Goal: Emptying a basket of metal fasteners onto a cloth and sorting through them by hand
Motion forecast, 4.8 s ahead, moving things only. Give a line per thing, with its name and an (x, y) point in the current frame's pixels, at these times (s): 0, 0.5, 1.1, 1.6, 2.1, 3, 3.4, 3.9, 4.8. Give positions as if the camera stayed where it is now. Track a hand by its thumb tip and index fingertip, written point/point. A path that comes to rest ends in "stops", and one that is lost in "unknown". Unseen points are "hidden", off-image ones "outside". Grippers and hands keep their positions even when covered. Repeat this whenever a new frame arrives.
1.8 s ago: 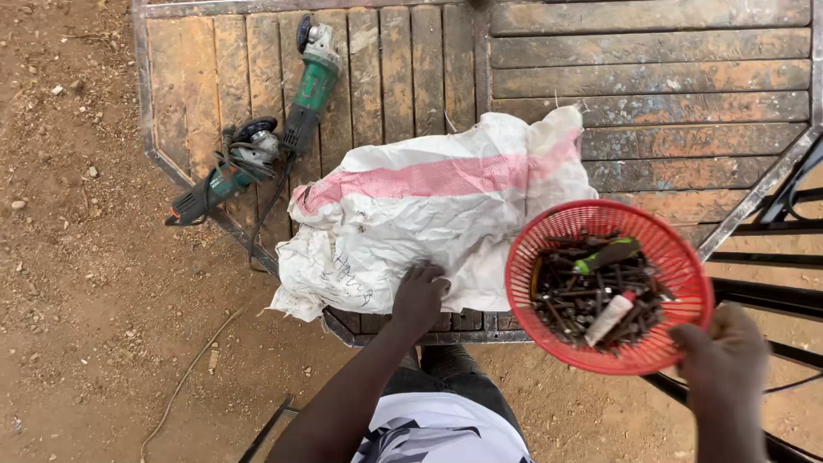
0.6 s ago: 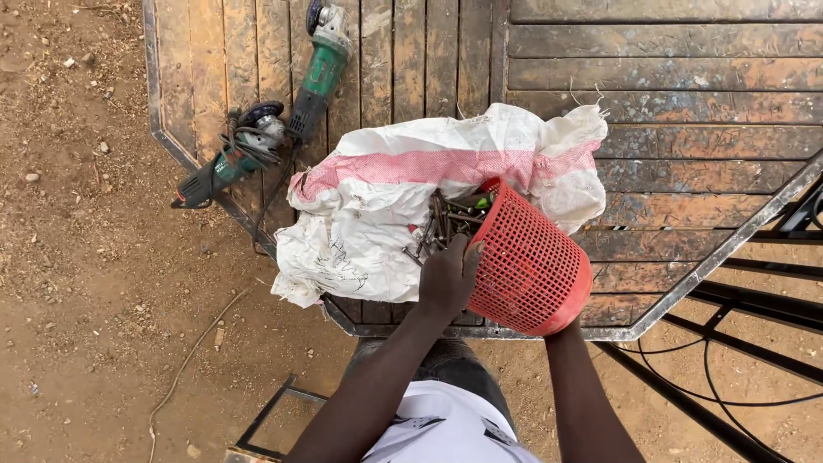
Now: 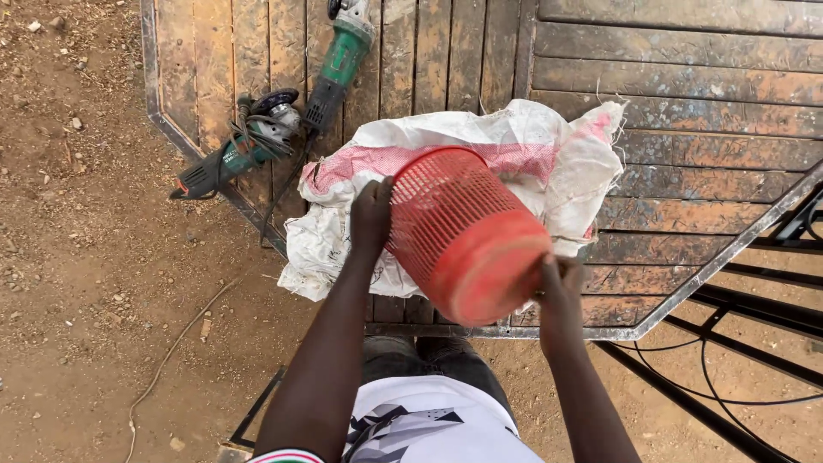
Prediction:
red plastic mesh basket: (465, 234) (464, 225) (577, 259) (671, 175) (692, 202) stops
white woven sack with pink stripe: (450, 199) (450, 199) (450, 199) (450, 199) (450, 199) (470, 210) (459, 205) stops
left hand: (388, 174)/(383, 201) (368, 203)/(370, 209) (484, 226)/(474, 222) (712, 283)/(731, 269) (582, 301)/(598, 282) (380, 281)/(369, 267) (412, 232)/(408, 215) (429, 190)/(427, 190) (500, 264)/(500, 271)
right hand: (548, 253)/(550, 257) (516, 218)/(509, 202) (685, 288)/(642, 249) (774, 330)/(725, 294) (740, 292)/(702, 271) (555, 302)/(569, 267) (491, 218)/(500, 199) (490, 230)/(494, 216) (515, 242)/(496, 251)

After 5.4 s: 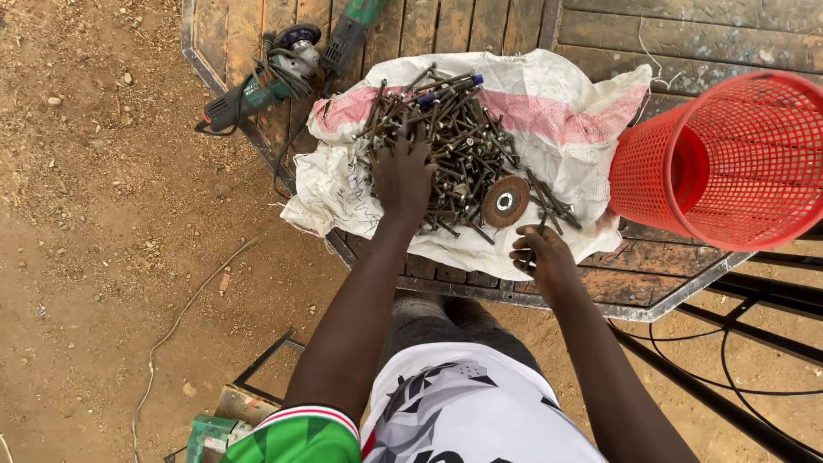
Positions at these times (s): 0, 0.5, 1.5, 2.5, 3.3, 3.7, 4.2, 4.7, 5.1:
pair of long dark bolts: hidden hidden (490, 232) (483, 248) (536, 233) (506, 258) (479, 257) (467, 267) (469, 260)
left hand: (435, 160)/(425, 149) (453, 191)/(457, 185) (480, 212)/(492, 222) (460, 232)/(472, 246) (456, 247)/(461, 248) (495, 238)/(506, 240) (462, 242)/(470, 244) (461, 234)/(467, 248) (453, 226)/(469, 240)
right hand: (528, 231)/(520, 231) (536, 216)/(546, 202) (503, 237)/(499, 250) (490, 259)/(494, 268) (526, 240)/(522, 245) (513, 267)/(499, 290) (467, 273)/(472, 276) (460, 288)/(468, 284) (467, 281)/(472, 279)

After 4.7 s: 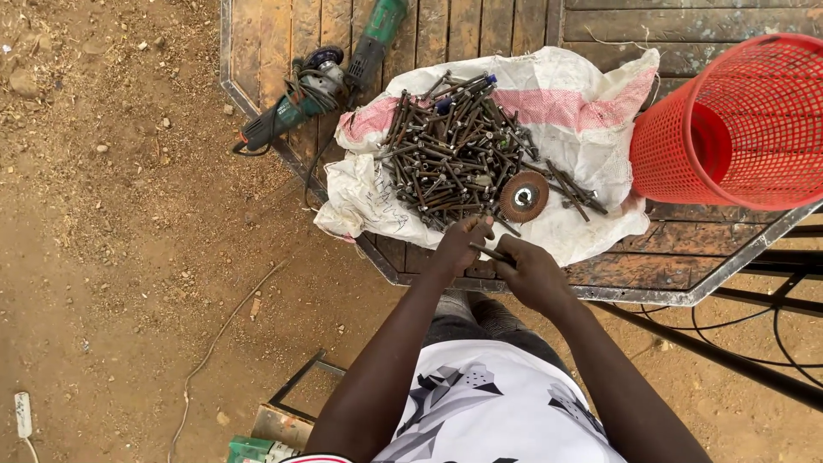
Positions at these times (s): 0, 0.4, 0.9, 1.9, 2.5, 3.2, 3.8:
pair of long dark bolts: (496, 247) (498, 240) (515, 237) (529, 254) (527, 262) (551, 228) (570, 230)
left hand: (487, 218)/(494, 232) (479, 210)/(496, 223) (500, 225)/(507, 235) (522, 226)/(526, 246) (518, 226)/(521, 244) (504, 218)/(514, 221) (521, 239)/(516, 209)
right hand: (492, 265)/(499, 261) (498, 258)/(502, 256) (513, 254)/(521, 254) (538, 261)/(536, 269) (531, 273)/(530, 273) (543, 239)/(545, 248) (565, 239)/(564, 250)

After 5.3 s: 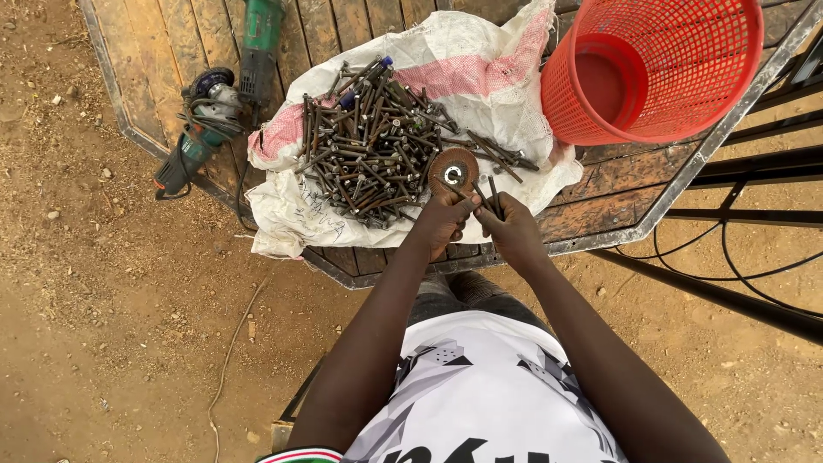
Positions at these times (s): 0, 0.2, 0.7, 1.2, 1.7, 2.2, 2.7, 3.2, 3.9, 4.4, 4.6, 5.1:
pair of long dark bolts: (491, 201) (491, 201) (509, 203) (505, 199) (485, 202) (481, 200) (497, 205) (483, 218) (456, 229) (593, 189) (592, 178) (598, 174)
left hand: (476, 194)/(479, 204) (483, 200)/(486, 205) (429, 174)/(437, 178) (447, 186)/(457, 185) (450, 181)/(462, 180) (462, 193)/(471, 187) (486, 199)/(489, 203) (466, 209)/(467, 202) (445, 208)/(450, 203) (423, 228)/(426, 228) (421, 226)/(425, 228) (416, 213)/(421, 218)
right hand: (474, 207)/(482, 219) (478, 209)/(486, 219) (512, 207)/(502, 194) (508, 208)/(499, 188) (485, 216)/(470, 212) (481, 213)/(487, 219) (493, 216)/(495, 226) (483, 228)/(486, 233) (455, 241)/(449, 243) (578, 199)/(585, 194) (580, 198)/(609, 184) (599, 188)/(606, 191)

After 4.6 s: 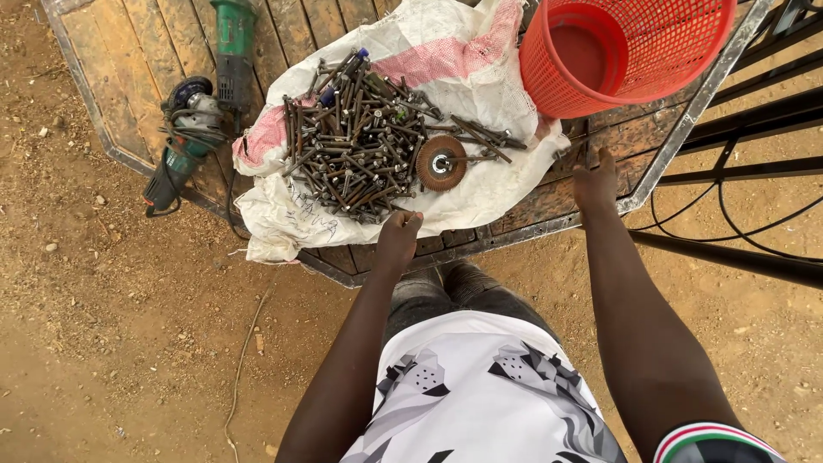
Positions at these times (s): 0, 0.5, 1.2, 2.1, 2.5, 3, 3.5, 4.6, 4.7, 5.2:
brown grinding disc: (441, 163) (441, 163) (441, 163) (443, 164) (478, 154) stops
pair of long dark bolts: (581, 148) (588, 145) (599, 138) (595, 149) stops
left hand: (414, 213)/(419, 216) (408, 201)/(414, 206) (423, 190)/(423, 198) (426, 175)/(412, 165) (425, 179)/(413, 172) (378, 188)/(389, 175) (277, 220)/(279, 212) (268, 187)/(275, 195) (277, 190)/(283, 198) (282, 199)/(288, 196)
right hand: (571, 169)/(599, 153) (590, 158)/(597, 161) (597, 158)/(599, 169) (458, 156)/(447, 123) (494, 157)/(501, 142) (436, 160)/(437, 149) (398, 194)/(401, 187) (332, 216)/(347, 207) (327, 207)/(340, 202) (293, 193)/(295, 178)

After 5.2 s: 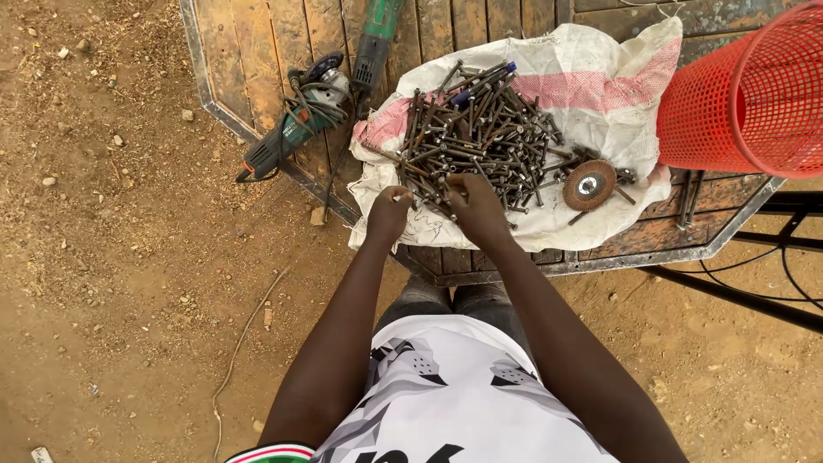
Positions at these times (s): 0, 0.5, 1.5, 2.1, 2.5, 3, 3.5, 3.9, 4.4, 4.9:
long rusty metal rod: (395, 158) (395, 158) hidden hidden hidden (415, 178) (415, 156) (486, 152) (460, 163) (426, 139)
left hand: (410, 197)/(410, 194) (395, 208)/(392, 201) (393, 194)/(392, 197) (423, 164)/(426, 158) (408, 153)/(404, 163) (413, 188)/(410, 202) (402, 182)/(407, 196) (478, 172)/(471, 179) (445, 175)/(441, 182) (425, 158)/(425, 175)
right hand: (448, 200)/(447, 184) (484, 184)/(490, 172) (428, 196)/(433, 163) (492, 206)/(489, 196) (498, 212)/(493, 207) (485, 210)/(480, 205) (492, 217)/(488, 210) (488, 217)/(484, 210) (505, 225)/(501, 218) (494, 220)/(488, 214)

